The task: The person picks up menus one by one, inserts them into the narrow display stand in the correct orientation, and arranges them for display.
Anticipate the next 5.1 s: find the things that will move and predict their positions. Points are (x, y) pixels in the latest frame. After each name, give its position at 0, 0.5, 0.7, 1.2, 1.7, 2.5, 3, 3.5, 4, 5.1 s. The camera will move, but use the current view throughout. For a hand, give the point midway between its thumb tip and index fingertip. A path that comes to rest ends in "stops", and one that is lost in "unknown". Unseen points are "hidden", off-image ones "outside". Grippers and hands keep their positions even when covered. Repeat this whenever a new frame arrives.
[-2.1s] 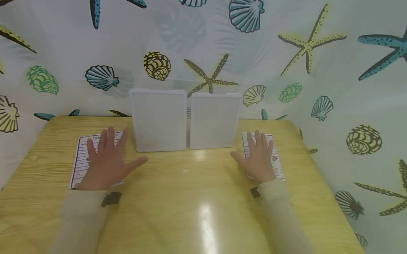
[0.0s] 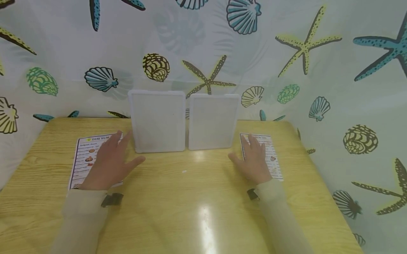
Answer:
left hand: (135, 142) (137, 143) (139, 144) (142, 150) (123, 133) (131, 128) (130, 128) (125, 127) (139, 133) (158, 147)
right hand: (222, 143) (223, 144) (223, 144) (226, 148) (228, 148) (229, 150) (229, 151) (230, 155) stops

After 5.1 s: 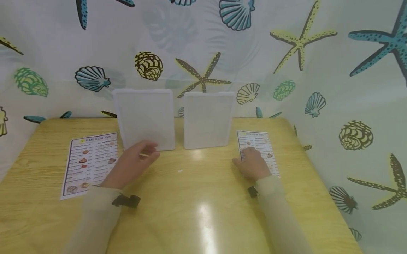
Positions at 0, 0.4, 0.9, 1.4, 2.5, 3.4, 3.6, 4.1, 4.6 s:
dim sum menu sheet: (258, 155) (257, 155) (254, 159) (251, 162) (239, 172) (228, 178) (226, 178) (219, 180) (220, 179)
left hand: (153, 147) (156, 149) (160, 153) (161, 155) (162, 160) (167, 164) stops
right hand: (224, 154) (224, 155) (222, 155) (222, 154) (215, 163) (205, 168) (203, 169) (199, 167) (209, 164)

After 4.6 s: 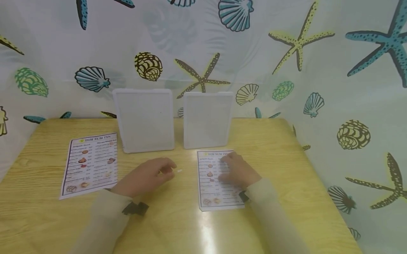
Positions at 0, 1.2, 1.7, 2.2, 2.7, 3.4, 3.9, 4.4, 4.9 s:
dim sum menu sheet: (219, 179) (211, 182) (208, 183) (206, 183) (204, 185) (198, 184) stops
left hand: (168, 166) (169, 169) (170, 169) (170, 171) (172, 171) (178, 180) (175, 180) (171, 174) (171, 175)
right hand: (208, 164) (199, 167) (197, 168) (196, 168) (195, 169) (195, 170) (199, 167) (203, 170) (202, 169)

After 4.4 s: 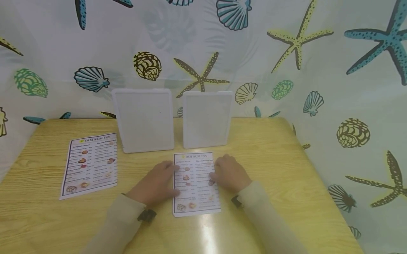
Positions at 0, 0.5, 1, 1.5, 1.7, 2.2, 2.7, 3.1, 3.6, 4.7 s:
dim sum menu sheet: (195, 183) (195, 183) (195, 183) (195, 183) (194, 183) (195, 182) (194, 181) (195, 181) (195, 180) (195, 175)
right hand: (203, 169) (201, 168) (201, 168) (200, 169) (200, 168) (200, 167) (199, 168) (200, 167) (201, 166) (201, 161)

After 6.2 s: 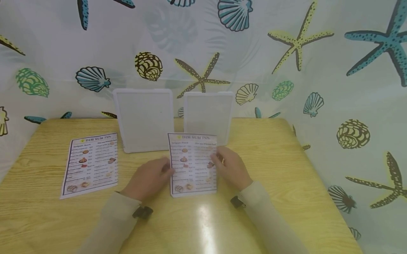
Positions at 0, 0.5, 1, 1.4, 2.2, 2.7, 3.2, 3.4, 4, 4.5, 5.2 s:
dim sum menu sheet: (193, 165) (193, 164) (194, 153) (192, 147) (195, 143) (198, 138) (198, 135) (197, 136) (198, 135) (201, 133) (195, 141)
left hand: (166, 167) (165, 168) (165, 163) (163, 160) (166, 158) (166, 158) (165, 156) (166, 156) (166, 157) (166, 156) (165, 153)
right hand: (200, 153) (202, 153) (201, 152) (203, 150) (206, 147) (206, 147) (205, 148) (206, 147) (207, 147) (205, 148) (203, 151)

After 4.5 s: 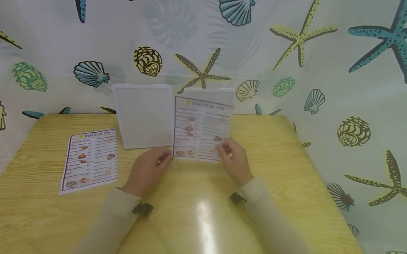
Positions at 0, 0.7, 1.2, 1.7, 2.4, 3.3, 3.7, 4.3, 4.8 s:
dim sum menu sheet: (201, 130) (194, 137) (195, 142) (194, 147) (195, 147) (203, 137) (209, 130) (226, 99) (237, 85)
left hand: (166, 153) (164, 150) (165, 149) (165, 148) (166, 149) (171, 145) (173, 143) (176, 136) (177, 123)
right hand: (205, 145) (203, 148) (205, 146) (204, 144) (205, 144) (212, 137) (215, 131) (229, 114) (238, 99)

